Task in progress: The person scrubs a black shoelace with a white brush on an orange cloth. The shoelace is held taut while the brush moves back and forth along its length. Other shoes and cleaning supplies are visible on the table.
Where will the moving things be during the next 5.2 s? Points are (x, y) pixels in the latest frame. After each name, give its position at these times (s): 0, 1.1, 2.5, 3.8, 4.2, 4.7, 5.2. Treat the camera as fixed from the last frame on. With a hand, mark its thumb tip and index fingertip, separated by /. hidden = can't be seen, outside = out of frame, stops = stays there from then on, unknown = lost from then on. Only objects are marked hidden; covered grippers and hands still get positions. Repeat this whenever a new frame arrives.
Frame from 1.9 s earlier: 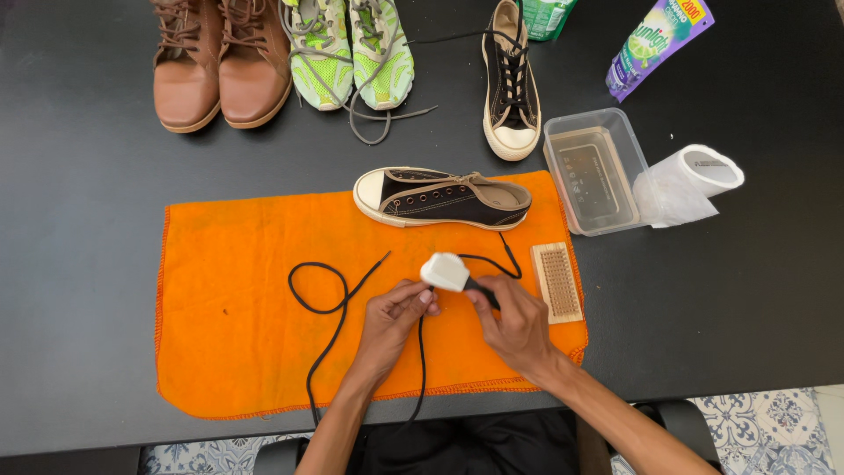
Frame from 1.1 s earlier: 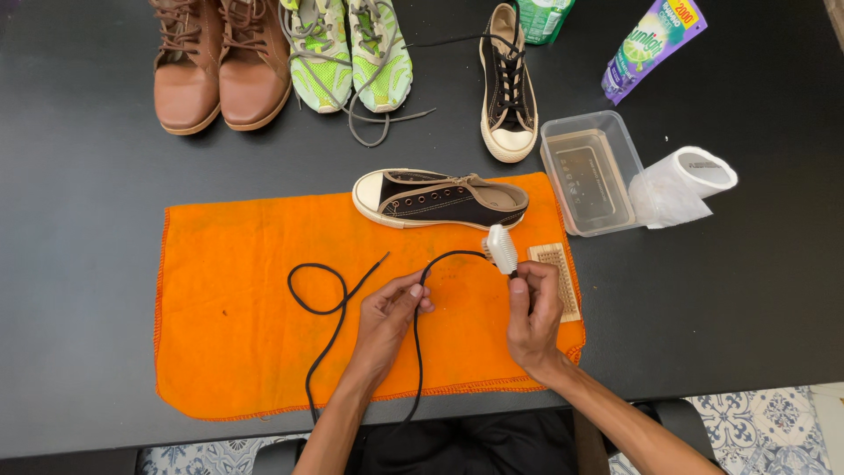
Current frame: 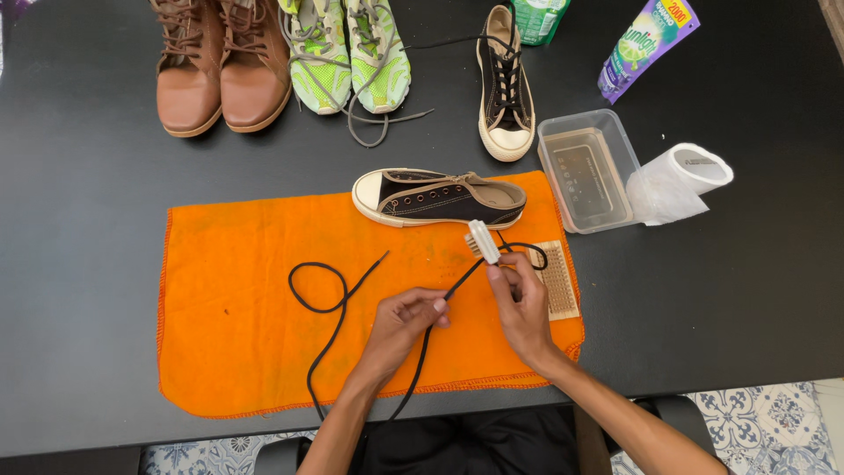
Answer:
white brush with black handle: (489, 253) (455, 286) (469, 276) (465, 265) (469, 263) (472, 266) (455, 282)
loose black shoelace: (434, 313) (420, 309) (399, 306) (411, 307) stops
left hand: (442, 304)/(449, 293) (428, 293)/(435, 283) (414, 289)/(423, 277) (428, 293)/(434, 282) stops
right hand: (493, 268)/(490, 274) (463, 296)/(468, 294) (479, 289)/(477, 291) (474, 282)/(477, 283) (477, 281)/(479, 281) (483, 281)/(481, 285) (464, 296)/(467, 296)

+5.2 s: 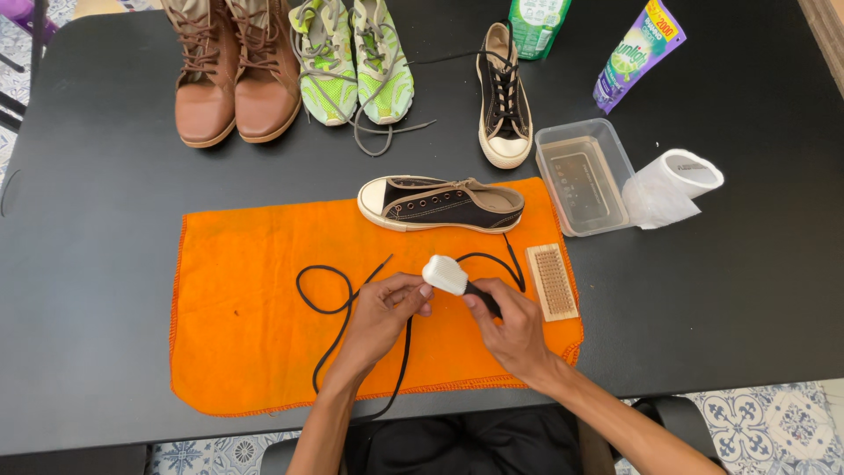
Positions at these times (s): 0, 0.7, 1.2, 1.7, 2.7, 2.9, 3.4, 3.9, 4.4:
white brush with black handle: (458, 282) (465, 277) (459, 279) (479, 260) (476, 269) (475, 269) (504, 246) (485, 255) (479, 269)
loose black shoelace: (414, 307) (412, 306) (415, 306) (416, 308) (418, 308) (437, 317) (446, 321) (426, 312) (424, 310)
left hand: (430, 289)/(438, 281) (425, 290)/(433, 279) (429, 289)/(437, 281) (432, 291)/(437, 280) (434, 292)/(438, 280) (453, 305)/(457, 295) (459, 312)/(464, 305) (438, 292)/(443, 283) (435, 290)/(441, 283)
right hand: (467, 295)/(469, 296) (472, 291)/(473, 292) (469, 291)/(470, 294) (487, 276)/(492, 278) (472, 290)/(476, 293) (462, 294)/(467, 292) (488, 269)/(491, 278) (493, 273)/(487, 283) (489, 280)/(484, 294)

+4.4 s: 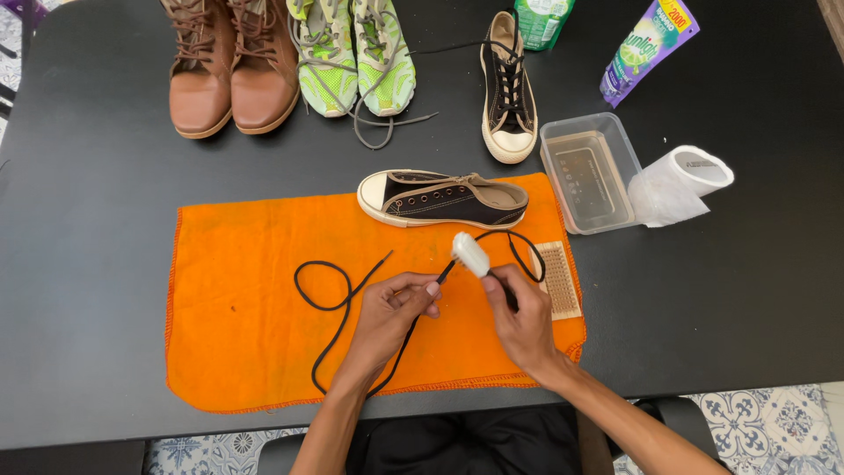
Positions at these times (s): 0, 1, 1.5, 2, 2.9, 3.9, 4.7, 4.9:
white brush with black handle: (480, 265) (471, 263) (475, 270) (464, 273) (470, 273) (472, 272) (457, 283) (472, 267)
right hand: (490, 277)/(485, 291) (478, 278)/(478, 289) (483, 282)/(479, 291) (472, 286)/(471, 292) (478, 287)/(476, 288) (480, 285)/(478, 289) (467, 293)/(470, 294) (480, 280)/(478, 287)

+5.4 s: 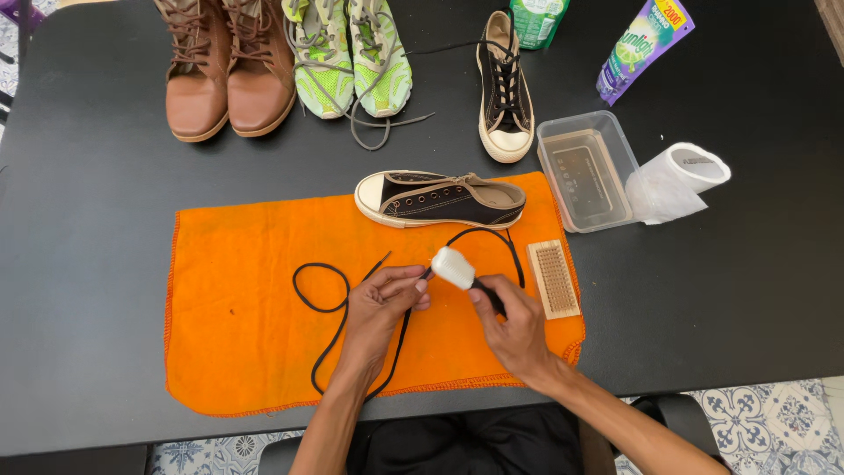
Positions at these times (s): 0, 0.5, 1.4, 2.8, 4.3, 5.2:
white brush with black handle: (464, 277) (465, 270) (460, 281) (471, 255) (477, 262) (477, 263)
left hand: (428, 284)/(424, 271) (432, 288)/(427, 272) (431, 287)/(427, 273) (434, 309)/(430, 295) (428, 309)/(435, 298) (430, 302)/(439, 299)
right hand: (473, 288)/(474, 292) (471, 285)/(474, 288) (468, 293)/(469, 294) (463, 274)/(465, 279) (470, 278)/(475, 285) (477, 287)/(481, 275)

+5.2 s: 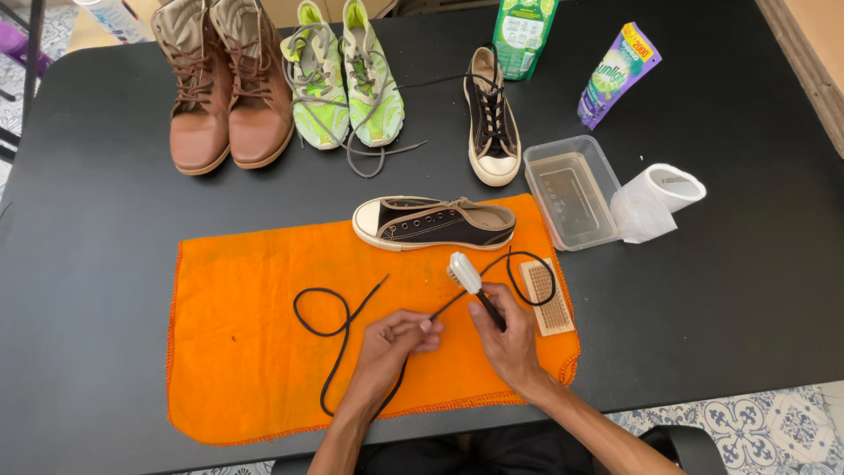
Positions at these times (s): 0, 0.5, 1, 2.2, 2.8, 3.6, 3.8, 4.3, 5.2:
white brush with black handle: (472, 284) (473, 295) (452, 316) (471, 277) (463, 290) (473, 270) (474, 282) (468, 276) (464, 284)
loose black shoelace: (418, 331) (410, 332) (412, 336) (399, 320) stops
left hand: (428, 324)/(437, 321) (420, 317)/(417, 328) (421, 316)/(420, 321) (425, 298)/(429, 295) (434, 305)/(425, 307) stops
right hand: (473, 307)/(476, 296) (483, 314)/(482, 316) (466, 333)/(463, 326) (486, 285)/(488, 283) (479, 302)/(482, 294) (486, 290)/(491, 289) (487, 300)/(489, 295) (480, 292)/(485, 291) (477, 300)/(479, 297)

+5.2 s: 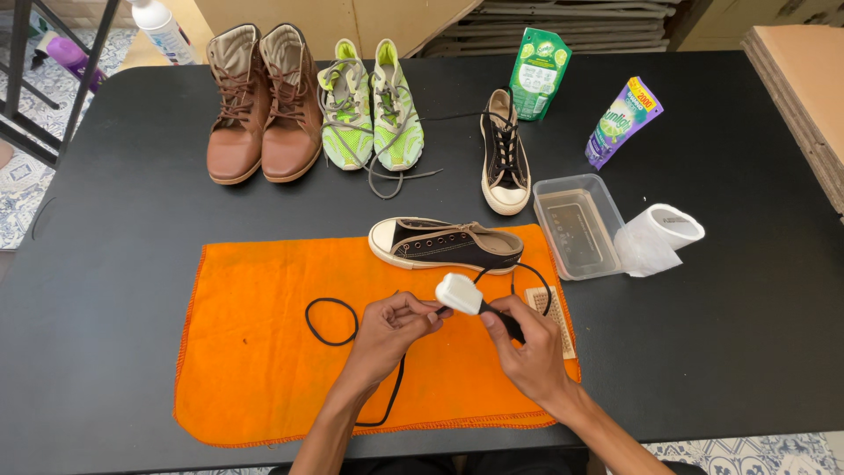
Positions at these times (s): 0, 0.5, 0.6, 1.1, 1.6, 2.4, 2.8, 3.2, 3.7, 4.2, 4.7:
white brush with black handle: (473, 302) (465, 307) (476, 293) (479, 295) (465, 309) (523, 274) (497, 288) (493, 289) (474, 315) (477, 297) (483, 300)
loose black shoelace: (411, 338) (412, 339) (412, 338) (412, 338) (410, 340) (448, 352) (419, 324) stops
left hand: (439, 318)/(436, 318) (437, 317)/(437, 319) (438, 318)/(437, 321) (435, 317)/(436, 319) (435, 317)/(434, 319) (464, 339)/(464, 341) (431, 306)/(437, 301) (433, 308)/(440, 304) (436, 312)/(446, 309) (436, 311)/(442, 306) (434, 308)/(441, 304)
right hand: (485, 318)/(487, 316) (479, 321)/(481, 319) (486, 311)/(490, 312) (488, 312)/(491, 316) (476, 324)/(480, 322) (499, 303)/(508, 315) (506, 306)/(493, 314) (501, 308)/(498, 320) (482, 330)/(482, 328) (484, 314)/(490, 321) (489, 320)/(491, 323)

